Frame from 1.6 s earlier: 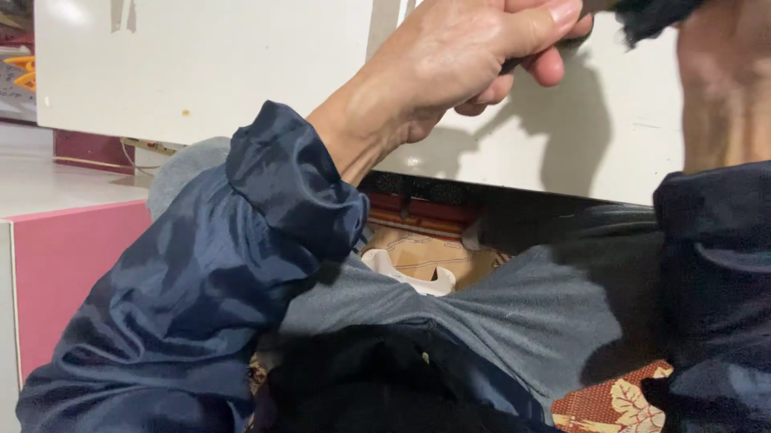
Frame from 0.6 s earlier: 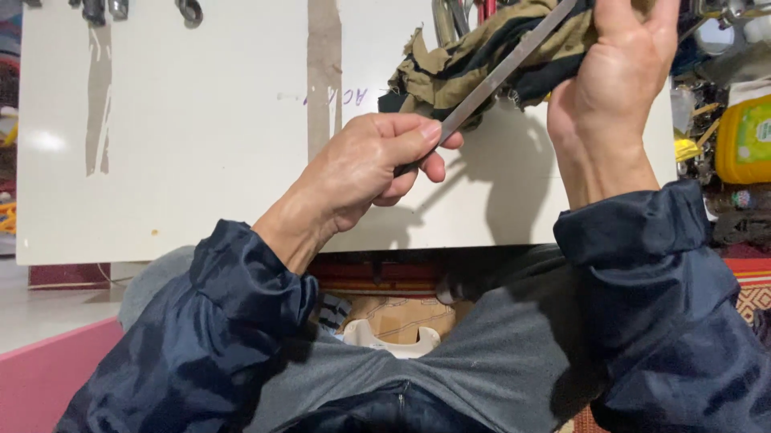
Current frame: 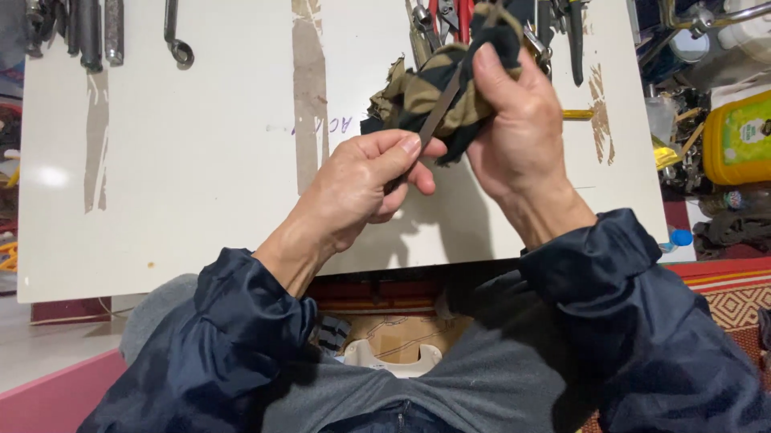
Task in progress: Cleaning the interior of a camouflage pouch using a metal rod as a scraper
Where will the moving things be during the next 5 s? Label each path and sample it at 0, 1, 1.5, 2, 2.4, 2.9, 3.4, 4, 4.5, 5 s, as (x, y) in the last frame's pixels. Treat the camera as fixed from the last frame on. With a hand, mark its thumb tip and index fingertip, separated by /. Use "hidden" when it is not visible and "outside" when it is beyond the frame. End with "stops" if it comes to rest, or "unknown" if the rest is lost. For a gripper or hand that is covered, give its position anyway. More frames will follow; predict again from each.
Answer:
flat dark metal file: (448, 96) (447, 91) (439, 74) (433, 76) (457, 70) (470, 109) (429, 127) (460, 85) (467, 96) (426, 123)
camouflage cloth pouch: (446, 90) (447, 91) (462, 90) (482, 76) (416, 100) (465, 86) (436, 99) (477, 85) (458, 86) (437, 87)
left hand: (418, 138)/(444, 152) (413, 136)/(435, 144) (402, 129)/(425, 139) (399, 130)/(422, 142) (413, 135)/(421, 165) (424, 153)/(445, 171) (417, 139)/(438, 154) (417, 137)/(440, 155) (422, 144)/(443, 164) (411, 132)/(424, 151)
right hand: (481, 51)/(472, 46) (483, 50)/(465, 57) (502, 47)/(541, 75) (567, 19)/(556, 8) (423, 121)/(446, 99) (533, 26)/(560, 21) (444, 100)/(467, 78) (561, 32)/(561, 29) (501, 48)/(528, 36) (469, 108)/(481, 87)

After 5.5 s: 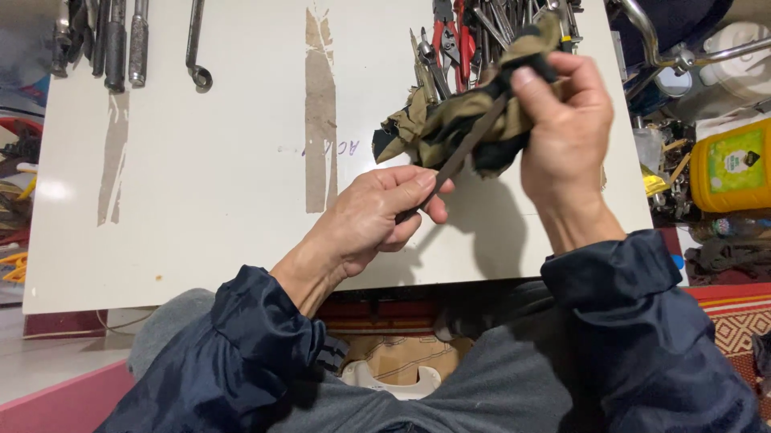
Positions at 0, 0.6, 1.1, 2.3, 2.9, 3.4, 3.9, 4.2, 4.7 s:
flat dark metal file: (475, 135) (456, 127) (479, 137) (446, 95) (476, 132) (453, 108) (466, 129) (466, 118) (453, 109)
camouflage cloth pouch: (470, 118) (430, 125) (480, 117) (430, 135) (472, 124) (435, 143) (466, 126) (478, 125) (471, 135)
left hand: (433, 175)/(451, 192) (424, 163)/(447, 172) (430, 174)/(454, 187) (410, 147)/(423, 153) (434, 175)/(437, 186) (417, 155)/(437, 166) (426, 165)/(441, 182) (422, 163)/(439, 173) (409, 150)/(428, 159)
right hand: (522, 75)/(542, 66) (451, 153)/(464, 132) (553, 67)/(576, 50) (449, 143)/(464, 135) (533, 78)/(562, 56) (461, 129)/(453, 105) (517, 71)/(515, 52) (553, 62)/(552, 63) (525, 77)/(541, 97)

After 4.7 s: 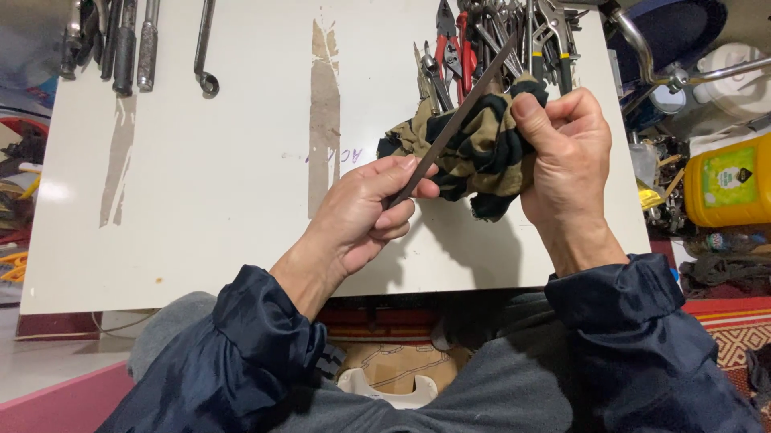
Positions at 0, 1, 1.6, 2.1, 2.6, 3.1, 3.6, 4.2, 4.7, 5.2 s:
flat dark metal file: (455, 121) (443, 120) (444, 145) (451, 152) (445, 140) (432, 122) (434, 122) (447, 146) (449, 146) (429, 125)
camouflage cloth pouch: (472, 147) (452, 152) (437, 157) (446, 155) (439, 157) (446, 169) (481, 152) (455, 163) (457, 166) (417, 180)
left hand: (412, 160)/(430, 170) (407, 161)/(423, 151) (411, 162)/(432, 155) (419, 166)/(437, 158) (413, 156)/(433, 150) (403, 146)/(421, 145) (404, 146)/(424, 143) (416, 158)/(436, 157) (417, 159)/(437, 162) (398, 147)/(422, 158)
right hand: (525, 93)/(540, 112) (471, 134)/(487, 117) (461, 136)/(464, 127) (490, 111)/(489, 103) (468, 126)/(470, 114) (457, 200)/(467, 172) (517, 123)/(520, 109) (470, 120)/(468, 115) (488, 106)/(485, 100) (424, 158)/(423, 154)

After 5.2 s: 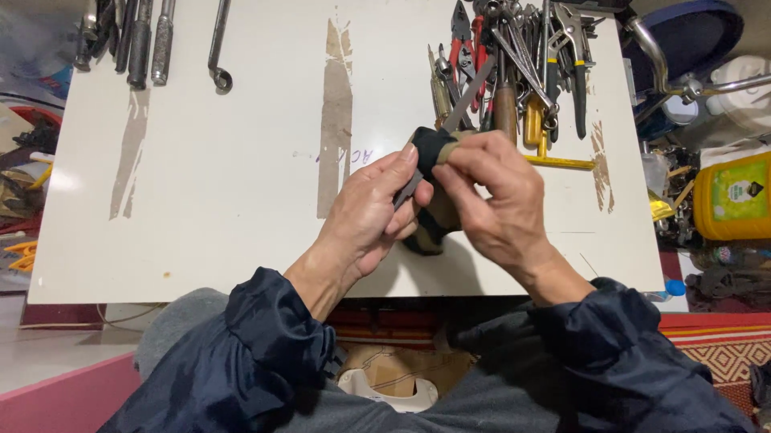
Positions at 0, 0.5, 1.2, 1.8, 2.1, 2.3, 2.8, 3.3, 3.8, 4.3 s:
flat dark metal file: (447, 129) (468, 151) (467, 149) (486, 141) (477, 134) (478, 155) (478, 148) (474, 155) (493, 141) (477, 156)
camouflage cloth pouch: (434, 183) (471, 162) (457, 170) (497, 156) (451, 173) (479, 160) (454, 169) (457, 167) (503, 152) (481, 161)
left hand: (415, 149)/(438, 162) (434, 166)/(452, 169) (436, 161)/(454, 166) (448, 174)/(473, 179) (438, 171)/(452, 183) (452, 182)/(474, 189) (444, 197)/(453, 187) (442, 196)/(451, 186) (450, 195)/(461, 193) (443, 183)/(450, 194)
right hand: (442, 162)/(440, 158) (517, 103)/(519, 93) (489, 128)/(493, 126) (569, 100)/(575, 94) (479, 146)/(486, 138) (526, 106)/(535, 99) (481, 141)/(492, 136) (489, 133)/(498, 131) (585, 92)/(623, 78) (533, 105)/(542, 96)

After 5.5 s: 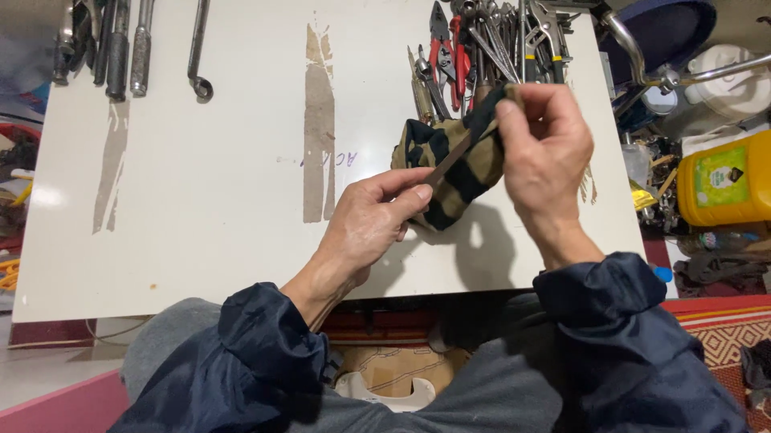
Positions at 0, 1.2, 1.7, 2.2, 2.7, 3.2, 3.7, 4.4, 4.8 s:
camouflage cloth pouch: (453, 162) (444, 164) (469, 151) (443, 164) (443, 162) (450, 161) (428, 167) (442, 165) (431, 167)
left hand: (427, 190)/(426, 173) (415, 175)/(430, 175) stops
right hand: (504, 102)/(510, 90) (483, 115)/(488, 109) (536, 84)/(544, 78) (481, 113)/(486, 108) (485, 112)/(488, 109) (499, 107)/(501, 107) (450, 144)/(452, 136) (481, 117)/(480, 112) (455, 142)/(456, 132)

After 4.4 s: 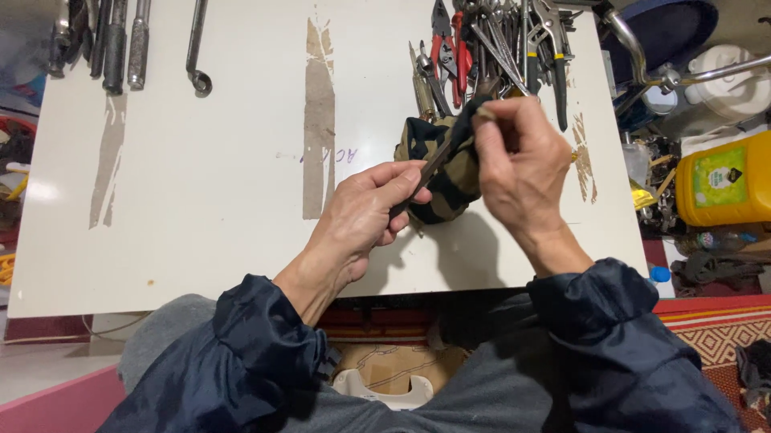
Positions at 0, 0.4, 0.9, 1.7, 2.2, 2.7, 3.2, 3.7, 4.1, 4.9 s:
flat dark metal file: (446, 148) (449, 139) (447, 150) (444, 142) (468, 140) (456, 123) (451, 122) (448, 120) (449, 117) (455, 125)
camouflage cloth pouch: (443, 162) (432, 164) (438, 163) (441, 160) (456, 152) (435, 164) (428, 163) stops
left hand: (412, 170)/(425, 168) (415, 173)/(421, 163) (419, 180)/(424, 169) (423, 178)/(423, 163) (421, 176)/(435, 180) (411, 160)/(424, 168) (409, 156)/(420, 167) (407, 155)/(420, 166) (406, 157)/(418, 166) (412, 163)/(421, 173)
right hand: (483, 114)/(482, 110) (456, 139)/(457, 129) (468, 121)/(470, 112) (462, 122)/(478, 120) (484, 109)/(501, 98) (458, 125)/(447, 122) (434, 146)/(446, 126) (445, 140)/(446, 125) (438, 151)/(435, 136) (440, 144)/(439, 134)

